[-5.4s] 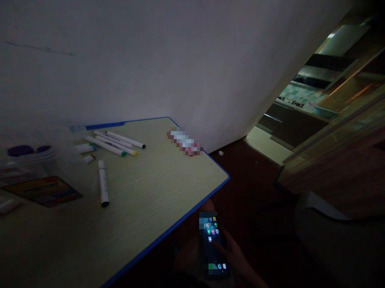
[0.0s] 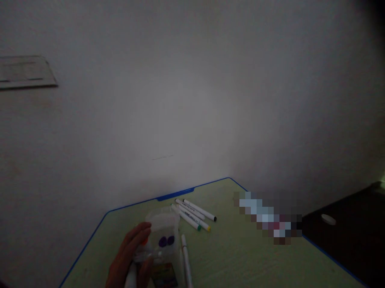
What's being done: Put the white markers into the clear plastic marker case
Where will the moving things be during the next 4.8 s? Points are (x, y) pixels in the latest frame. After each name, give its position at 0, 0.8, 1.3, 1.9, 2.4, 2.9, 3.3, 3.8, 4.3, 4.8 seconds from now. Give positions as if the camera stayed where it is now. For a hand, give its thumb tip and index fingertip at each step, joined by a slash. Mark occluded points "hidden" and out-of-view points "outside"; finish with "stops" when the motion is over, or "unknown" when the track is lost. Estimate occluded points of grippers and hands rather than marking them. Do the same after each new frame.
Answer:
clear plastic marker case: (161, 252) (159, 263) outside outside outside outside (159, 277) (158, 255) (161, 255) (161, 249)
white marker with light blue cap: (131, 276) outside outside (56, 244) (158, 214) (147, 242) (162, 243) stops
bunch of white markers: (194, 215) (194, 215) (194, 215) (194, 215) (194, 215) (194, 215) (194, 215) (186, 217) (189, 217) (185, 218)
left hand: (148, 253)/(149, 233) (147, 271)/(143, 238) (106, 274)/(111, 243) (76, 275)/(89, 258) (140, 244)/(150, 220) (155, 264)/(148, 236) (161, 259)/(145, 228) (156, 251)/(140, 226) (160, 251)/(137, 217) (155, 243)/(138, 213)

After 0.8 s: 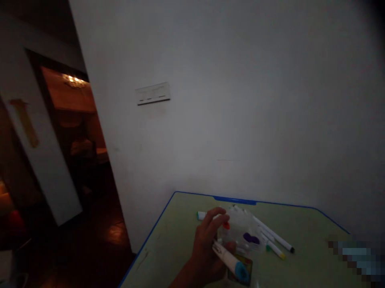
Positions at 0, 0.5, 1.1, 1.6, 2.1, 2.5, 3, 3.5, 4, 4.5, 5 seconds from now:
clear plastic marker case: (239, 246) (234, 264) (245, 273) (245, 273) (245, 275) (243, 257) (239, 239) (242, 241) (238, 236) (241, 240) (240, 239)
white marker with light blue cap: (230, 260) (201, 238) (216, 192) (275, 203) (242, 222) (250, 231) stops
bunch of white markers: (272, 238) (272, 238) (272, 238) (272, 238) (272, 238) (272, 238) (256, 223) (256, 225) (252, 224) (252, 225) (256, 231)
left hand: (230, 246)/(226, 218) (207, 228)/(204, 210) (217, 216)/(213, 211) (243, 220)/(245, 207) (236, 245)/(232, 219) (238, 244)/(222, 212) (232, 236)/(217, 208) (238, 237)/(214, 200) (231, 228)/(211, 198) (235, 229)/(213, 199) (235, 229)/(215, 201)

